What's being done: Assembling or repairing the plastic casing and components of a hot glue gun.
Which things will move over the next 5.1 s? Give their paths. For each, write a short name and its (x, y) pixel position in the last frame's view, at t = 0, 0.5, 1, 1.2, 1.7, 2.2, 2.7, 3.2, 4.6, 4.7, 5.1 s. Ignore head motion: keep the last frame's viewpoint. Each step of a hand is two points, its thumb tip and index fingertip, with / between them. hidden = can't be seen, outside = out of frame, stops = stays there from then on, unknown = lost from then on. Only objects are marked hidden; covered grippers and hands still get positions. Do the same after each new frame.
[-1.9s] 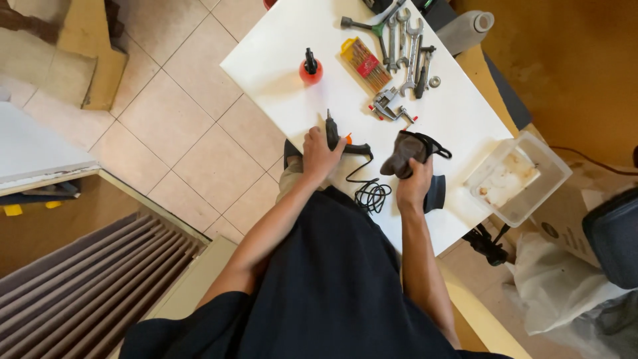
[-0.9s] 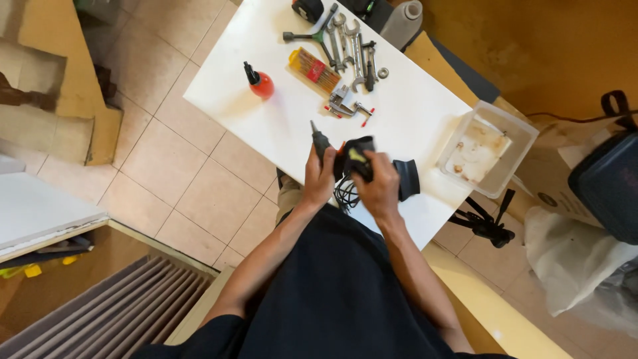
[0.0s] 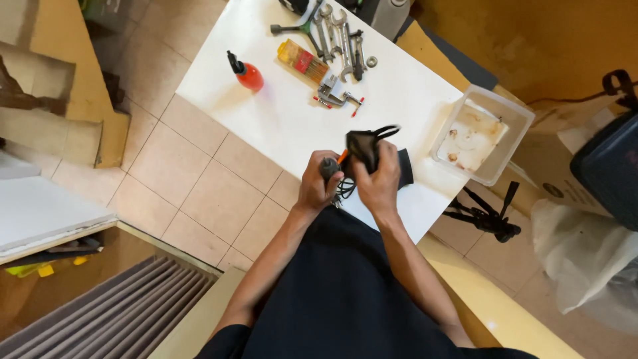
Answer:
black hot glue gun with orange trigger: (332, 168) (343, 175) (335, 170) (326, 154) (328, 148) (331, 141) (331, 155) (325, 151) stops
gray and yellow cleaning cloth: (363, 149) (365, 145) (372, 136) (366, 149) (347, 156) (344, 157) (357, 145) (355, 145) (361, 149) (370, 148) (366, 144)
left hand: (344, 172)/(335, 160) (354, 184)/(342, 163) (346, 181)/(336, 162) (332, 155)/(329, 149) (327, 146)/(334, 149) (329, 142)/(340, 143) (329, 143)/(337, 146) (315, 134)/(324, 141) (309, 137)/(324, 146) (308, 139)/(322, 148) (315, 138)/(327, 146)
right hand: (359, 156)/(372, 144) (363, 153)/(370, 142) (372, 145)/(380, 129) (362, 159)/(374, 152) (349, 168)/(354, 149) (352, 166)/(352, 146) (360, 155)/(367, 137) (356, 158)/(366, 138) (361, 162)/(372, 141) (368, 157)/(379, 141) (366, 153)/(374, 137)

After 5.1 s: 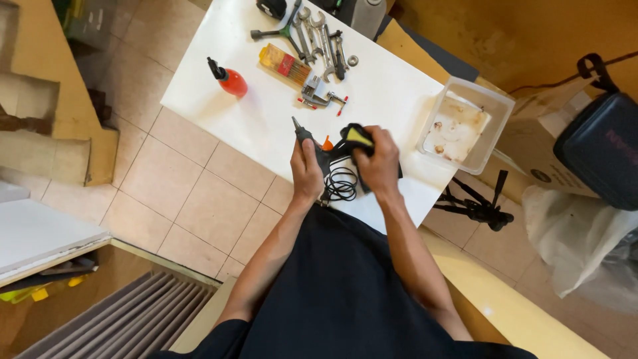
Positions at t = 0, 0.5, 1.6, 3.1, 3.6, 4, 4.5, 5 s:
gray and yellow cleaning cloth: (358, 140) (328, 164) (337, 181) (362, 157) (341, 179) (331, 183) (329, 189) (335, 163)
left hand: (307, 139)/(319, 146) (309, 135)/(321, 142) (307, 134)/(324, 137) (298, 127)/(320, 131) (299, 127)/(322, 134) (301, 129)/(324, 135) (294, 129)/(318, 136) (293, 138)/(313, 138)
right hand: (359, 148)/(365, 132) (338, 182)/(333, 158) (349, 193)/(337, 173) (362, 166)/(362, 150) (347, 187)/(341, 165) (338, 198)/(329, 174) (336, 208)/(327, 183) (352, 171)/(345, 154)

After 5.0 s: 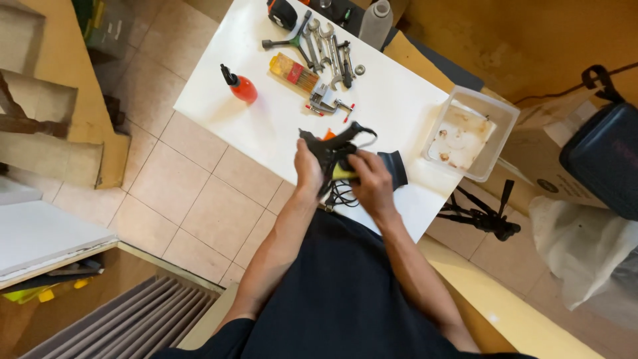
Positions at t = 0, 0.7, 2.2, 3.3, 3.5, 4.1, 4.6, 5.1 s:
black hot glue gun with orange trigger: (322, 149) (329, 154) (341, 151) (333, 153) (329, 149) (329, 150) (328, 157) (339, 170)
gray and yellow cleaning cloth: (342, 165) (359, 150) (394, 134) (386, 134) (360, 149) (345, 150) (343, 155) (351, 145)
left hand: (300, 139)/(320, 139) (308, 146)/(331, 149) (335, 159)/(339, 143) (324, 156)/(333, 144) (322, 152)/(326, 139) (328, 152)/(335, 142) (321, 151)/(338, 148) (338, 154)/(349, 154)
right hand: (358, 174)/(352, 156) (368, 162)/(364, 142) (397, 143)/(405, 128) (383, 144)/(396, 129) (359, 159)/(367, 139) (345, 162)/(352, 143) (353, 164)/(348, 145) (358, 151)/(362, 130)

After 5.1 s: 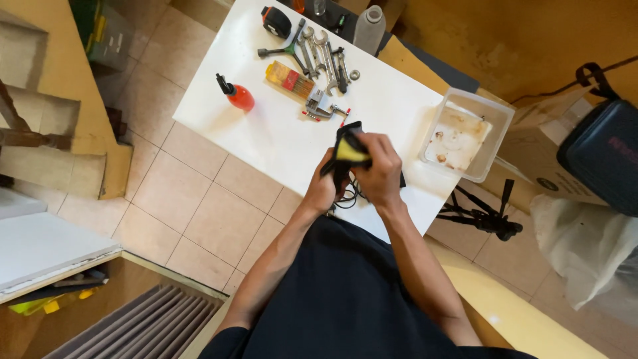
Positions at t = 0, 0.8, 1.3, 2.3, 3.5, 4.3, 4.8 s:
black hot glue gun with orange trigger: (338, 176) (340, 179) (340, 173) (340, 160) (324, 155) (325, 151) (333, 166)
gray and yellow cleaning cloth: (349, 150) (337, 156) (344, 165) (373, 143) (343, 155) (345, 154) (351, 150)
left hand: (337, 159)/(347, 160) (341, 169)/(342, 182) (321, 156)/(349, 159) (322, 144)/(348, 153) (312, 146)/(334, 152) (311, 142)/(334, 150) (336, 152)/(343, 144)
right hand: (356, 156)/(359, 135) (356, 160)/(340, 140) (356, 178)/(348, 159) (382, 155)/(381, 137) (356, 178)/(342, 157) (356, 179)/(342, 157) (357, 166)/(356, 147)

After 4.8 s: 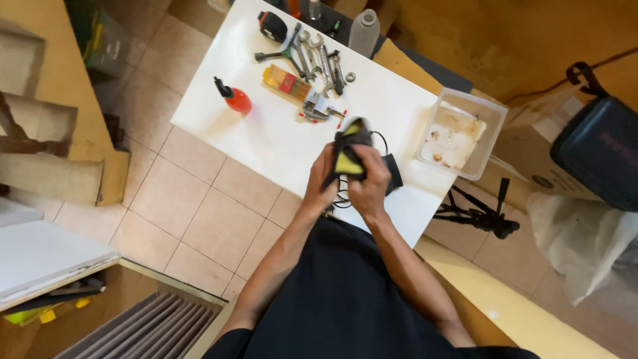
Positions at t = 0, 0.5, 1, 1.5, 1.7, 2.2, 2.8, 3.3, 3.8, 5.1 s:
black hot glue gun with orange trigger: (332, 166) (341, 180) (338, 174) (350, 136) (341, 146) (344, 154) (344, 153) (355, 141) (356, 175) (341, 202)
gray and yellow cleaning cloth: (350, 151) (352, 150) (351, 150) (356, 169) (361, 187) (379, 185) (366, 173) (389, 170) (374, 154) (355, 166)
left hand: (334, 153)/(341, 145) (339, 155)/(351, 150) (329, 151)/(350, 166) (343, 142)/(353, 134) (334, 141)/(345, 135) (336, 144)/(345, 134) (326, 148)/(353, 135) (354, 156)/(360, 127) (363, 183)/(342, 147) (333, 217)/(334, 190)
right hand: (356, 167)/(354, 148) (359, 170)/(355, 150) (362, 163)/(352, 144) (363, 188)/(361, 170) (365, 194)/(363, 179) (375, 185)/(376, 176) (365, 181)/(365, 168) (405, 167)/(400, 158) (385, 171)/(372, 153) (365, 168)/(355, 152)

